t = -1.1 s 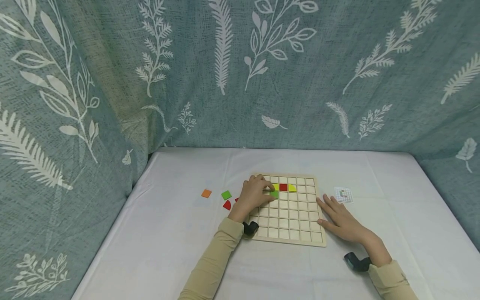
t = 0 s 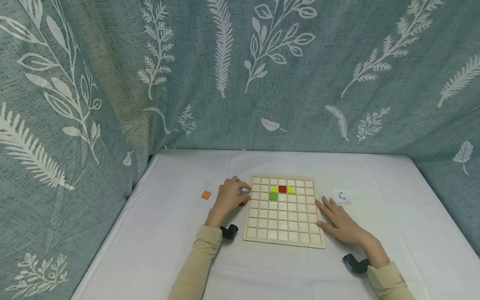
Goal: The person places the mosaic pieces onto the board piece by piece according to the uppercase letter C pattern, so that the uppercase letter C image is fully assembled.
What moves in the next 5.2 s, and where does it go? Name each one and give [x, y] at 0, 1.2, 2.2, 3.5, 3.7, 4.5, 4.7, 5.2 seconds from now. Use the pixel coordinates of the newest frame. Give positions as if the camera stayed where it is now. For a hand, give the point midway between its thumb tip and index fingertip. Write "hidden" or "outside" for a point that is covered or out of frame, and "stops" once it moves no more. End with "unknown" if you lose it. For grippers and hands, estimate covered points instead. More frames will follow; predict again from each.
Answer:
green square tile: hidden [225, 196] [233, 195] [257, 198] [263, 200] [273, 204] stops
left hand: [242, 191] [216, 196] [224, 195] [247, 198] [252, 199] [262, 203] stops

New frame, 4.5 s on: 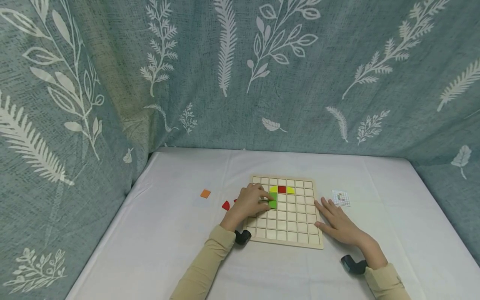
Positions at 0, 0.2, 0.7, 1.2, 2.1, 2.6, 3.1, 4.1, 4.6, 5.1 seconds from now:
red quarter-circle tile: [226, 206] [226, 206] [226, 206] [226, 206] [226, 206] [225, 204] [225, 204] [232, 202] [243, 205] [256, 207]
left hand: [262, 202] [262, 202] [260, 203] [251, 203] [230, 203] [222, 203] [217, 204] [223, 203] [232, 204] [245, 206]

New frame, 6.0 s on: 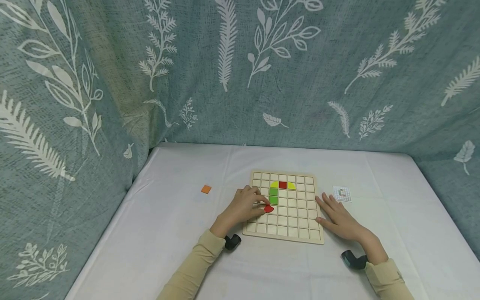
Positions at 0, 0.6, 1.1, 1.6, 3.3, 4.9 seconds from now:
left hand: [258, 206] [259, 206] [261, 205] [261, 205] [237, 198] [197, 189]

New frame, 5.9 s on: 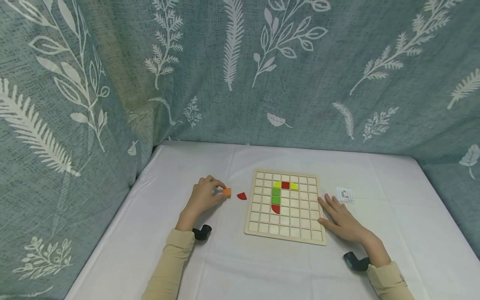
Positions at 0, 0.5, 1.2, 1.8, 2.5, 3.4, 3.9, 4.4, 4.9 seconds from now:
orange square tile: [227, 193] [240, 196] [260, 201] [277, 209] [285, 210] stops
left hand: [218, 191] [230, 195] [250, 200] [266, 207] [274, 208] [259, 202] [246, 198] [236, 196] [234, 194]

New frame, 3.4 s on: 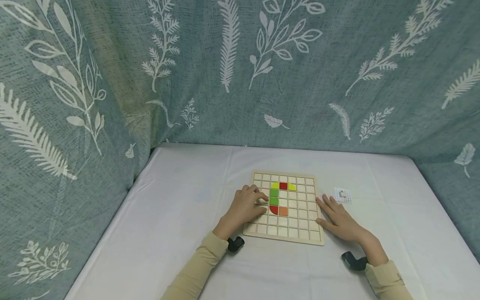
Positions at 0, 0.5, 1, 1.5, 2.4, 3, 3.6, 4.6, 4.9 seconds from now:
red quarter-circle tile: [240, 198] [240, 198] [240, 198] [240, 198] [244, 201] [254, 204] [268, 207] [290, 212] [293, 212]
left hand: [258, 204] [244, 200] [234, 197] [232, 196] [235, 199] [244, 203] [258, 206] [279, 211] [281, 211]

